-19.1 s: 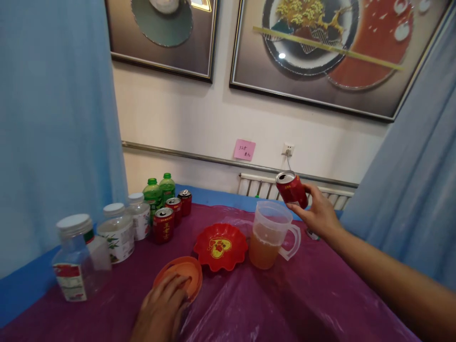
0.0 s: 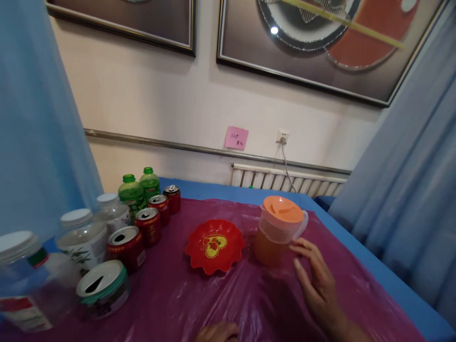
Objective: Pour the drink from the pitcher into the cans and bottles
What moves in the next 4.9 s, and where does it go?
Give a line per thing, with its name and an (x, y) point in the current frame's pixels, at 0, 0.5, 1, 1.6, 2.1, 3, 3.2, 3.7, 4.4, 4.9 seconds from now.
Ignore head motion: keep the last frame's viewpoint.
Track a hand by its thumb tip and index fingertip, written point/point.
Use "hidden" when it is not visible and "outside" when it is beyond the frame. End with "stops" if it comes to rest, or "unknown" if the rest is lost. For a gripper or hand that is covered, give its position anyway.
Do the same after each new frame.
green and white drink can: (105, 290) (105, 290) (105, 290) (105, 290) (105, 290) (105, 290) (105, 290) (105, 290) (105, 290) (98, 299)
right hand: (296, 262)/(291, 251) (296, 327)/(288, 323) (319, 295)/(285, 295) (270, 201)/(246, 224) (259, 203)/(240, 228) (295, 305)/(299, 325) (345, 301)/(334, 296) (331, 287)/(326, 277) (315, 295)/(309, 281) (272, 308)/(264, 301)

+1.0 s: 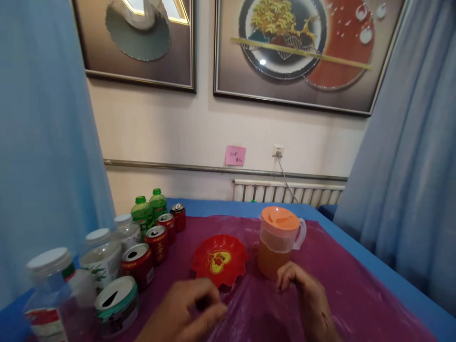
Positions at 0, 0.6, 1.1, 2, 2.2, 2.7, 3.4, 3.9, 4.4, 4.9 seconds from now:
green and white drink can: (118, 306) (118, 306) (118, 306) (118, 306) (118, 306) (118, 306) (118, 306) (117, 311) (181, 273) (225, 246)
left hand: (224, 306)/(215, 320) (198, 202)/(202, 227) (205, 211)/(208, 235) (242, 225)/(230, 239) (253, 238)/(244, 248) unknown
right hand: (309, 291)/(284, 298) (266, 210)/(247, 234) (257, 213)/(242, 238) (301, 315)/(307, 337) (353, 310)/(343, 307) (341, 299)/(336, 288) (324, 307)/(318, 293) (279, 320)/(271, 314) (259, 303)/(249, 294) (227, 268)/(234, 238)

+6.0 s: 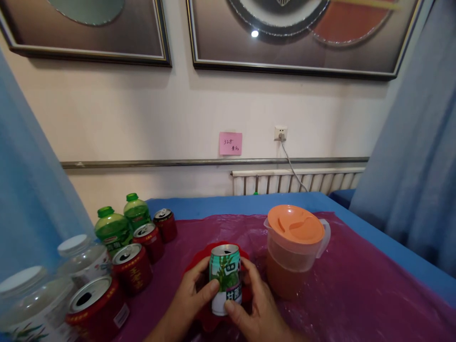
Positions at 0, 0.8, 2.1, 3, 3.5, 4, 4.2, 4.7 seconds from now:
orange pitcher lid: (295, 225) (295, 225) (295, 225) (295, 225) (295, 225) (288, 221) (288, 209) (255, 192)
clear plastic pitcher: (291, 260) (291, 260) (291, 260) (291, 260) (291, 260) (289, 258) (289, 248) (259, 233)
green and white drink can: (225, 278) (214, 265) (210, 264) (209, 262) (210, 260) (213, 259) (214, 258) (219, 269)
left hand: (218, 283)/(227, 256) (210, 266)/(215, 252) (205, 260)/(212, 256) (204, 258)/(210, 256) (206, 259)/(211, 254) (211, 257)/(216, 247) (212, 259)/(215, 246) (221, 286)/(215, 248)
right hand: (225, 306)/(235, 259) (244, 284)/(241, 262) (241, 298)/(231, 289) (330, 245)/(329, 237) (324, 229)/(313, 234) (325, 222)/(329, 243) (326, 208)/(330, 231) (295, 188)/(298, 209)

